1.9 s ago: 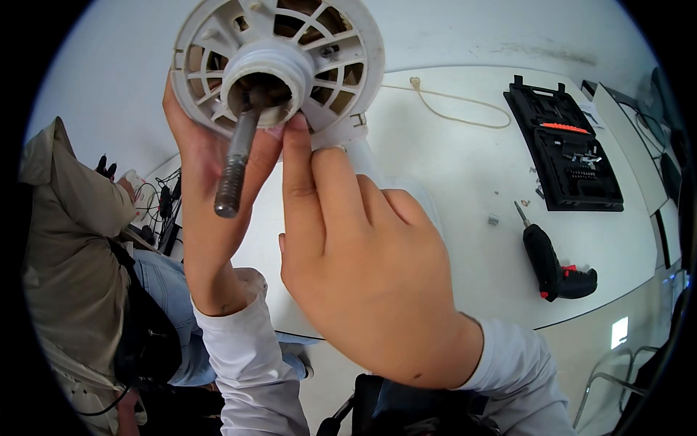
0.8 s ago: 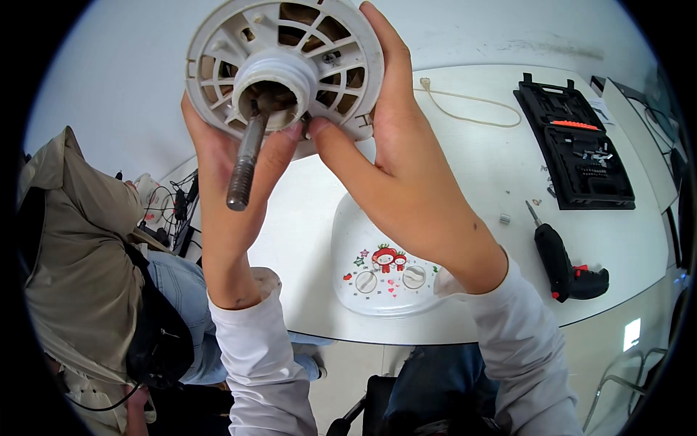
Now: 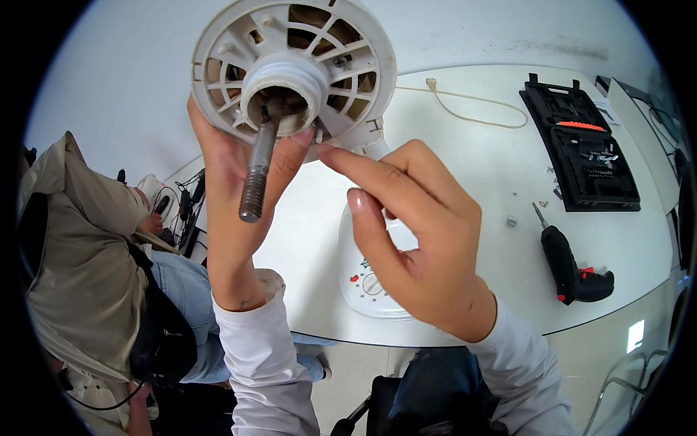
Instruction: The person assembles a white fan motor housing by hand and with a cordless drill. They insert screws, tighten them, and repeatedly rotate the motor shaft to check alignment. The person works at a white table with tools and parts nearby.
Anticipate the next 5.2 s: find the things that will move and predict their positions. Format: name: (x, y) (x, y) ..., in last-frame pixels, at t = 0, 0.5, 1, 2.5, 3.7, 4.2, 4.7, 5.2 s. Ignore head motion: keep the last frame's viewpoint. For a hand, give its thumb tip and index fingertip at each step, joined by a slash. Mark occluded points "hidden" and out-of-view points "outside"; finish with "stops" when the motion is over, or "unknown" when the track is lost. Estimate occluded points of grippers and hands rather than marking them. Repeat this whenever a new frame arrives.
white fan motor head with shaft: (293, 76) (293, 75) (285, 86) (294, 49) (301, 44) (309, 46) (323, 48) (331, 42)
black and red cordless drill: (566, 269) (566, 269) (566, 269) (451, 238) (447, 228) (421, 243) (421, 253) (431, 242)
left hand: (310, 130)/(237, 70) (314, 128)/(239, 71) (309, 130)/(238, 78) (321, 94)/(254, 11) (322, 99)/(259, 12) (316, 86)/(261, 12) (312, 102)/outside (316, 119)/(327, 12)
right hand: (368, 193)/(341, 154) (435, 205)/(411, 168) (571, 220)/(573, 187) (455, 352)/(487, 229) (446, 336)/(475, 215) (405, 356)/(478, 250) (397, 358)/(467, 236) (420, 345)/(475, 227)

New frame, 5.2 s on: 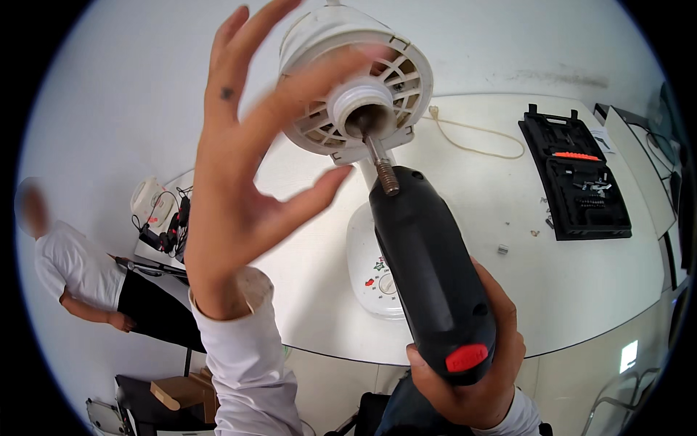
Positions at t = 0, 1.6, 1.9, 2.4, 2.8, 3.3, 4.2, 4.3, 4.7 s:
white fan motor head with shaft: (357, 87) (369, 63) (363, 68) (363, 72) (372, 78) (360, 66) stops
black and red cordless drill: (431, 270) (457, 259) (452, 262) (448, 270) (449, 272) (454, 266) stops
left hand: (336, 154)/(359, 63) (337, 105)/(372, 82) (352, 110)/(377, 82) (342, 116)/(374, 90) (350, 120)/(380, 95) (328, 109)/(364, 81) (345, 121)/(369, 93) stops
right hand: (415, 358)/(468, 257) (410, 361)/(506, 234) (409, 355)/(494, 244) (415, 359)/(494, 244) (419, 358)/(490, 246) (413, 359)/(501, 235) (398, 357)/(499, 235) (394, 358)/(498, 240) (399, 360)/(501, 241)

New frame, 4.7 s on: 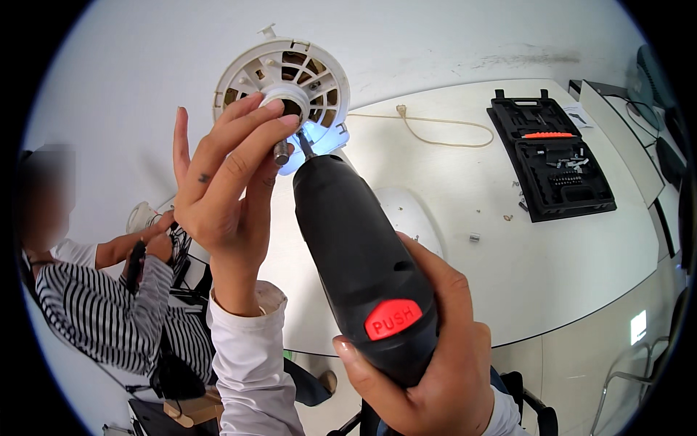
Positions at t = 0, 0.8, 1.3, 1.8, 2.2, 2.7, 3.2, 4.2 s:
white fan motor head with shaft: (281, 98) (282, 99) (281, 100) (280, 100) (280, 100) (281, 108) (270, 88) (269, 79)
black and red cordless drill: (365, 265) (371, 270) (374, 271) (368, 276) (363, 272) (383, 238) (408, 195) (402, 176)
left hand: (279, 145)/(290, 120) (268, 146)/(286, 119) (265, 143)/(280, 120) (261, 144)/(276, 116) (261, 143)/(273, 115) (272, 151)/(284, 123) (277, 100)/(283, 76) (288, 86)/(292, 68)
right hand: (337, 351)/(405, 239) (342, 352)/(407, 243) (347, 357)/(412, 246) (350, 366)/(419, 262) (347, 357)/(406, 249) (345, 350)/(401, 247) (386, 254)/(421, 188) (378, 226)/(418, 181)

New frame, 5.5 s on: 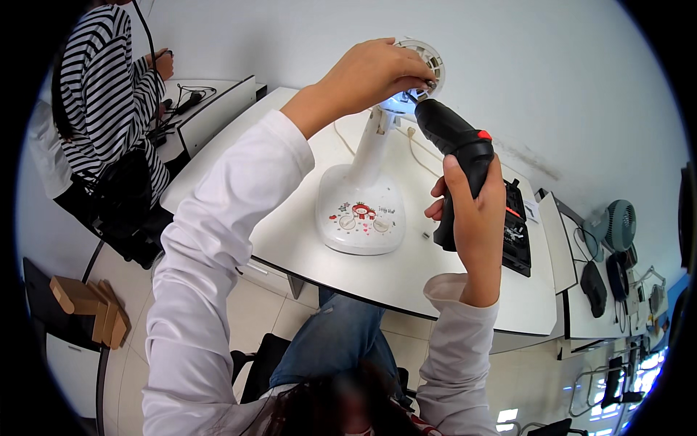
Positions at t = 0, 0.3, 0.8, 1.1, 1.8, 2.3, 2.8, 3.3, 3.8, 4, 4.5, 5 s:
white fan motor head with shaft: (409, 74) (408, 76) (408, 76) (408, 77) (408, 74) (411, 71) (410, 76) (409, 78) (405, 82) (402, 80) (400, 72) (391, 68)
black and red cordless drill: (458, 150) (458, 154) (458, 158) (460, 162) (460, 166) (464, 161) (460, 166) (473, 179) (480, 245) (483, 257) (478, 273) (473, 276)
left hand: (417, 83)/(425, 79) (417, 85)/(423, 79) (418, 87)/(424, 81) (416, 88)/(424, 82) (415, 85)/(425, 79) (396, 91)/(425, 75) (394, 101)/(427, 80) (393, 94)/(417, 80) (391, 100)/(392, 95) (393, 98)/(390, 92) (392, 89)/(385, 79) (381, 83)/(376, 65)
right hand: (447, 156)/(454, 161) (446, 159)/(453, 164) (443, 163)/(452, 163) (444, 165)/(453, 165) (442, 175)/(450, 168) (442, 179)/(448, 169) (443, 189)/(446, 175) (459, 208)/(461, 190) (479, 262)/(472, 248) (483, 275)/(477, 261) (477, 289)/(472, 281) (474, 290)/(468, 286)

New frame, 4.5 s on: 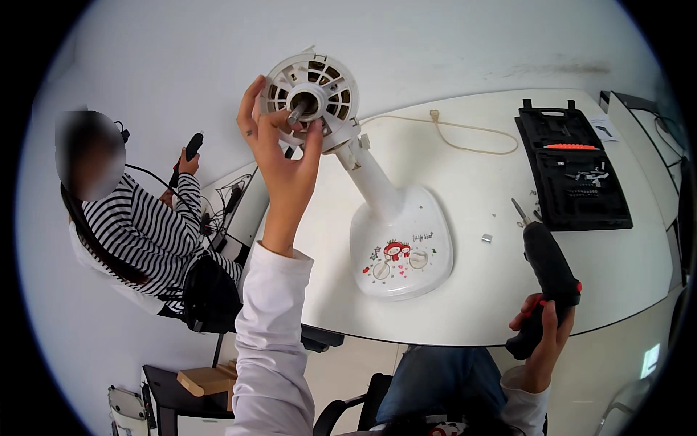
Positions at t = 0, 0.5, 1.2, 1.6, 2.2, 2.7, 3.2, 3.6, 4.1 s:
black and red cordless drill: (550, 277) (554, 269) (561, 270) (520, 253) (494, 232) (518, 252) stops
left hand: (319, 122)/(297, 123) (310, 123)/(284, 114) (306, 124)/(263, 92) (321, 128)/(289, 90) (329, 124)/(297, 89) (319, 121)/(273, 94) (307, 123)/(253, 96) (318, 122)/(249, 105) (314, 120)/(248, 105)
right hand: (553, 298)/(551, 281) (557, 292)/(556, 281) (556, 308)/(550, 298) (524, 291)/(537, 253) (510, 271)/(513, 221) (348, 139)/(366, 40) (354, 108)/(356, 51) (352, 119)/(364, 61) (353, 129)/(365, 55)

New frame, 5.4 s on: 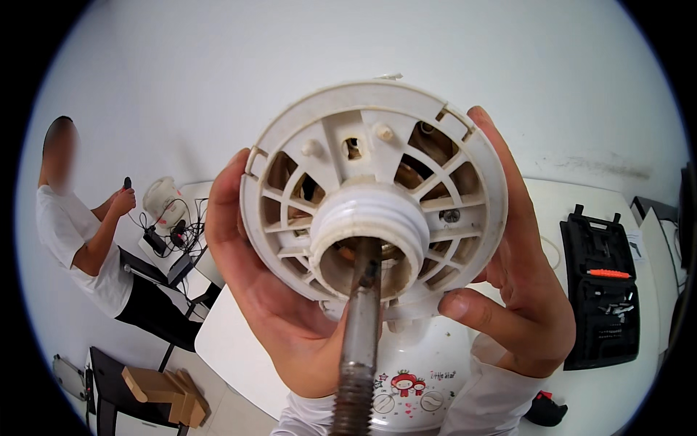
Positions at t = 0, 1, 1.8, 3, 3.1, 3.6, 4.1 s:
white fan motor head with shaft: (372, 205) (375, 197) (381, 193) (411, 187) stops
left hand: (385, 286)/(217, 164) (387, 279)/(270, 95) (397, 339)/(254, 96) (405, 278)/(336, 129) (405, 277)/(338, 130) (419, 286)/(329, 130) (404, 269)/(325, 127)
right hand: (443, 310)/(472, 122) (449, 285)/(458, 122) (451, 267)/(473, 128) (458, 311)/(440, 283) (457, 309)/(438, 280) (462, 303)/(431, 261) (469, 291)/(429, 255)

